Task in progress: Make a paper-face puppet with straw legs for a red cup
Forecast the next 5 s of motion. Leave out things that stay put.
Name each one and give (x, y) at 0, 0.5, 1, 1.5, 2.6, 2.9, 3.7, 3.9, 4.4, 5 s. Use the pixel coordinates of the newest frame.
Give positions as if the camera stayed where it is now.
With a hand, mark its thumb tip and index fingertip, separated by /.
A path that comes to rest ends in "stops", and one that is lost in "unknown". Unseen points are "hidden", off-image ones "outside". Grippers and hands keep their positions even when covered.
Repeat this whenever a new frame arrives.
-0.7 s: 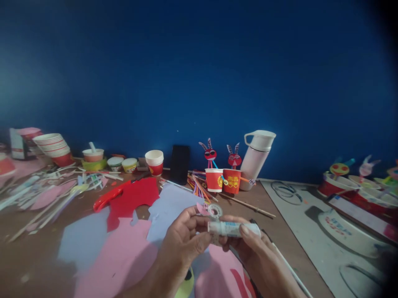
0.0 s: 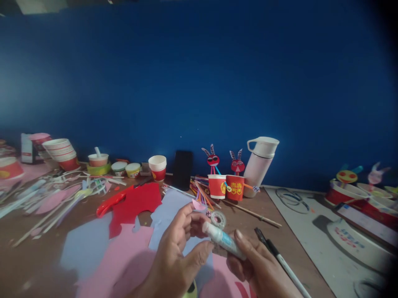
white glue tube: (224, 240) (216, 247) (212, 243) (213, 247) (213, 245) (216, 252) (213, 245) (214, 241) (213, 243) (215, 236)
left hand: (211, 237)/(200, 207) (211, 241)/(198, 209) (204, 235)/(194, 204) (204, 237)/(195, 207) (205, 233)/(198, 208) (209, 241)/(202, 213) (210, 228)/(197, 211) (211, 225)/(196, 208) (209, 226)/(197, 207) (216, 232)/(203, 205)
right hand: (233, 229)/(236, 266) (229, 234)/(223, 287) (232, 236)/(217, 275) (231, 236)/(219, 285) (222, 256)/(222, 265) (226, 245)/(224, 286) (228, 251)/(212, 293) (215, 265)/(226, 265) (215, 263)/(223, 267) (220, 254)/(214, 274)

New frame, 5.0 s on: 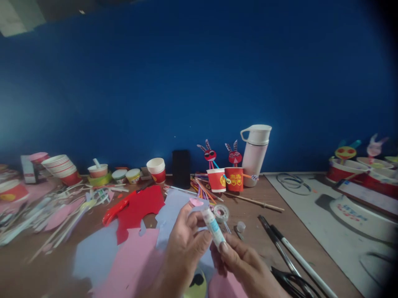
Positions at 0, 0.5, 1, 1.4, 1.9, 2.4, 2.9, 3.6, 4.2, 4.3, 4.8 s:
white glue tube: (215, 229) (209, 224) (211, 232) (214, 237) (217, 241) (243, 214) (238, 215) stops
clear glue cap: (241, 227) (241, 227) (238, 221) (237, 229) (233, 230) (257, 217) (249, 223) stops
small pink paper mouth: (197, 201) (193, 196) (196, 200) (202, 204) (206, 207) (202, 228) (191, 249) (203, 270) (206, 284) (206, 284) (205, 291)
left hand: (213, 225)/(201, 201) (213, 222)/(192, 194) (214, 228)/(193, 200) (217, 235)/(201, 204) (223, 238)/(209, 207) (198, 242)/(203, 229) (185, 274)/(195, 252) (196, 295)/(210, 274) (197, 290)/(203, 295) (197, 288)/(201, 292) (204, 291)/outside
right hand: (220, 245)/(218, 265) (253, 226)/(242, 220) (242, 223)/(235, 215) (239, 233)/(235, 224) (234, 233)/(233, 230) (258, 216)/(253, 212) (249, 220)/(249, 220) (216, 272)/(206, 274) (212, 275)/(214, 283) (212, 280)/(213, 290) (210, 291)/(203, 293)

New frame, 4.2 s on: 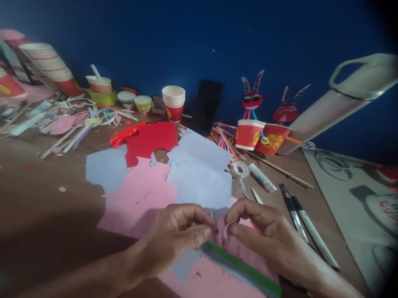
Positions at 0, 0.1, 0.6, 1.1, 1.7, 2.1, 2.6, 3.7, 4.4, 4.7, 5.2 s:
small pink paper mouth: (222, 228) (222, 227) (219, 232) (212, 214) (210, 218) (204, 233) (204, 239) (204, 225) (204, 227) stops
left hand: (215, 234)/(217, 236) (215, 231)/(214, 232) (221, 235)/(214, 239) (211, 211)/(209, 220) (194, 222)/(198, 223) (190, 225)/(195, 223) (192, 231)/(192, 237) (194, 223)/(192, 227) (192, 220)/(194, 230) stops
right hand: (232, 224)/(232, 230) (229, 227)/(229, 235) (224, 233)/(216, 233) (217, 222)/(221, 229) (218, 224)/(227, 234) (218, 238)/(224, 244) (218, 241)/(222, 247) (212, 219)/(219, 232) (211, 226)/(218, 235) stops

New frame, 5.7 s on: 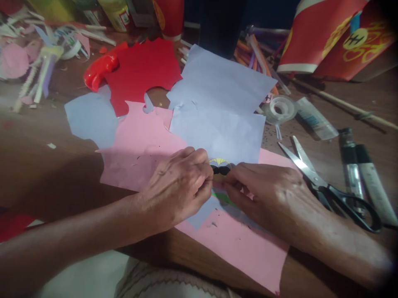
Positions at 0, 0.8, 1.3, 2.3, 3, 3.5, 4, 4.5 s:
left hand: (204, 176)/(205, 186) (205, 176)/(207, 184) (202, 175)/(205, 184) (203, 179)/(205, 186) (191, 176)/(203, 178) (195, 192)/(212, 184) (195, 193)/(212, 185) (185, 191)/(206, 184)
right hand: (231, 183)/(241, 194) (230, 183)/(236, 191) (233, 183)/(237, 193) (228, 194)/(226, 195) (226, 197)/(218, 192) (235, 198)/(224, 193) (242, 193)/(225, 188) (240, 193)/(225, 191)

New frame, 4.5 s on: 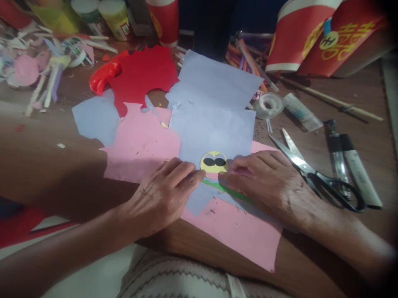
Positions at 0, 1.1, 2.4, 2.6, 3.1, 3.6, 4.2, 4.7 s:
yellow paper face with black eyes: (214, 164) (214, 164) (214, 164) (208, 170) (210, 169) (212, 174) (232, 167) (254, 181)
left hand: (185, 181)/(204, 174) (184, 181)/(207, 174) (193, 149)/(203, 148) (196, 152)/(205, 150) (197, 153)/(201, 147) (196, 150)/(200, 146) (223, 168)/(228, 176) (248, 188)/(247, 193)
right hand: (235, 182)/(221, 180) (262, 177)/(246, 172) (225, 165)/(224, 159) (220, 167)/(217, 154) (217, 173)/(211, 160) (222, 159)/(215, 160) (284, 164)/(277, 142) (338, 183)/(321, 187)

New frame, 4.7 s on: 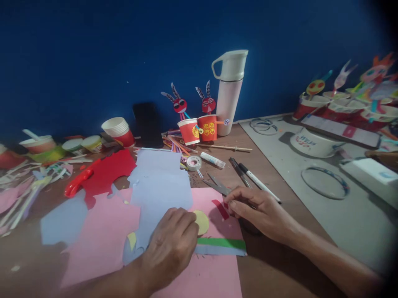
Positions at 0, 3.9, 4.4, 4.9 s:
yellow paper face with black eyes: (199, 223) (189, 212) (191, 214) (193, 215)
curved red paper strip: (220, 209) (206, 196) (201, 196) (202, 196)
left hand: (194, 231)/(198, 237) (196, 228)/(200, 227) unknown
right hand: (230, 203)/(226, 208) (211, 191)/(211, 193) (213, 192)/(204, 194) (232, 201)/(232, 201)

